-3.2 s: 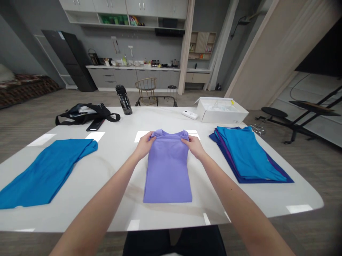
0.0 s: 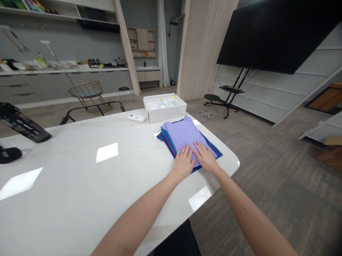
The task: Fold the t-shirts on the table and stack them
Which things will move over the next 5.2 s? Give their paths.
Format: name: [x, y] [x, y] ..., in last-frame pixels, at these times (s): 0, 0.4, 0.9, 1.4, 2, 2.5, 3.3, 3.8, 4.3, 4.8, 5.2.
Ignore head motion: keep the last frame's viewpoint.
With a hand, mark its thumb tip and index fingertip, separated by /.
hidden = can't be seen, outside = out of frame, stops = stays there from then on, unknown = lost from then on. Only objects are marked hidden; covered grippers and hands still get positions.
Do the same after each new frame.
blue t-shirt with chest logos: outside outside outside outside hidden [22, 216] [110, 187] [80, 204] [84, 204] [51, 216] [37, 225]
left hand: [196, 160]/[193, 148] [174, 167]/[178, 162] [58, 217]/[70, 206] outside outside [81, 194]/[86, 186] [106, 175]/[115, 164] [62, 206]/[72, 193] [87, 197]/[88, 192] [41, 197]/[45, 197] [46, 197]/[45, 190]
right hand: [195, 151]/[194, 143] [179, 158]/[177, 155] [76, 205]/[78, 208] outside outside [123, 184]/[119, 182] [122, 173]/[126, 167] [59, 243]/[47, 250] [101, 192]/[104, 182] [63, 239]/[72, 235] [74, 223]/[76, 214]

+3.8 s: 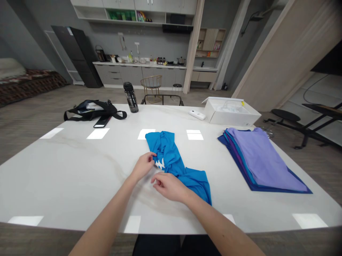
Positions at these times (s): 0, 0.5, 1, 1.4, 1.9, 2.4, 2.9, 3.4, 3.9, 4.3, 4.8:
blue t-shirt with chest logos: [176, 165] [175, 165] [171, 162] [161, 162] [155, 158] [152, 172] [157, 181] [147, 179] [145, 177] [146, 175] [154, 174]
left hand: [153, 160]/[157, 155] [167, 162]/[166, 159] [149, 148]/[149, 150] [150, 150]/[148, 145] [136, 153]/[138, 155] [135, 169]/[134, 162] [148, 154]/[146, 155] [111, 153]/[109, 147] [123, 142]/[123, 141] [116, 140]/[116, 139] [144, 144]/[143, 142]
right hand: [158, 183]/[153, 183] [180, 164]/[179, 157] [168, 183]/[170, 183] [175, 176]/[170, 171] [181, 163]/[178, 162] [171, 175]/[171, 169] [182, 199]/[185, 195] [167, 175]/[171, 174] [151, 154]/[153, 155] [186, 149]/[188, 153] [195, 147]/[199, 144]

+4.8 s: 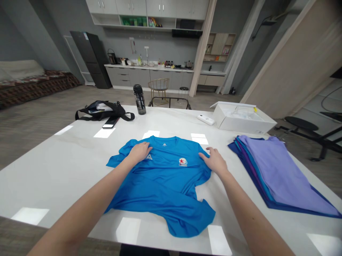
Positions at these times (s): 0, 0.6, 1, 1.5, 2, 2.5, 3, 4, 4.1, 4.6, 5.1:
blue t-shirt with chest logos: [162, 181] [163, 182] [161, 182] [162, 176] [164, 180] [166, 180] [167, 177] [170, 159] [169, 156] [171, 148] [171, 157]
left hand: [151, 147]/[150, 145] [153, 149]/[151, 143] [135, 152]/[135, 147] [144, 154]/[143, 148] [157, 143]/[153, 143] [162, 134]/[159, 131] [161, 123]/[160, 123] [162, 138]/[163, 138] [164, 144]/[165, 144] [160, 167]/[154, 166] [149, 208]/[150, 205]
right hand: [204, 154]/[208, 151] [216, 153]/[218, 155] [213, 165]/[211, 160] [213, 164]/[212, 158] [181, 149]/[182, 144] [179, 137]/[184, 132] [183, 128]/[184, 129] [189, 140]/[189, 139] [186, 148]/[186, 147] [186, 176]/[189, 173] [203, 216]/[196, 210]

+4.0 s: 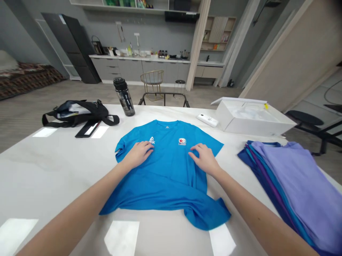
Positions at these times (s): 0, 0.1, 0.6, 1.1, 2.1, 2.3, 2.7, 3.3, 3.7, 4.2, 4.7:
blue t-shirt with chest logos: [166, 169] [165, 165] [166, 157] [166, 171] [166, 185] [166, 184] [166, 185] [169, 184] stops
left hand: [153, 151]/[155, 149] [156, 160]/[157, 158] [150, 200]/[141, 198] outside outside outside outside [162, 225]/[166, 202] [162, 172]/[161, 159] [146, 139]/[141, 135] [152, 131]/[146, 126]
right hand: [189, 152]/[189, 150] [185, 164]/[185, 162] [188, 212]/[192, 205] outside outside outside outside [188, 237]/[183, 212] [188, 171]/[189, 161] [198, 143]/[201, 137] [201, 136]/[204, 129]

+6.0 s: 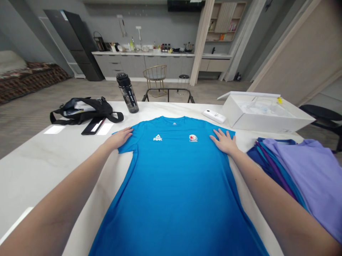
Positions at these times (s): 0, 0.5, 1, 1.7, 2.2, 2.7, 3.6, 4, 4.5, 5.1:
left hand: [132, 133]/[134, 129] [143, 134]/[137, 129] [137, 132]/[138, 126] [136, 161]/[136, 151] [155, 194]/[156, 176] [174, 240]/[171, 208] outside outside outside outside
right hand: [211, 136]/[214, 130] [196, 142]/[200, 135] [198, 142]/[200, 134] [212, 169]/[214, 157] [194, 198]/[193, 178] [197, 242]/[195, 209] outside outside outside outside

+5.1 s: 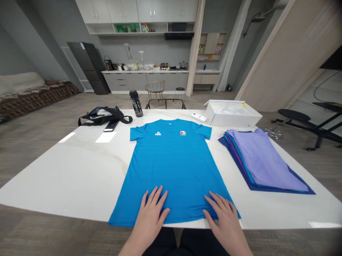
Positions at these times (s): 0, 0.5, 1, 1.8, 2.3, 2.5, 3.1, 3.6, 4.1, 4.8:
left hand: [167, 208]/[170, 190] [150, 139]/[147, 133] [143, 129]/[138, 127] [154, 125]/[151, 123] [150, 119]/[149, 117] [143, 123]/[142, 120] [142, 125]/[138, 122] [156, 141]/[155, 136] [159, 160]/[157, 151] [153, 190]/[151, 174]
right hand: [205, 209]/[203, 195] [193, 144]/[194, 140] [200, 130]/[207, 128] [178, 123]/[182, 121] [178, 120]/[181, 118] [187, 121]/[194, 120] [196, 124]/[203, 124] [181, 139]/[185, 134] [182, 157]/[185, 148] [197, 190]/[197, 175]

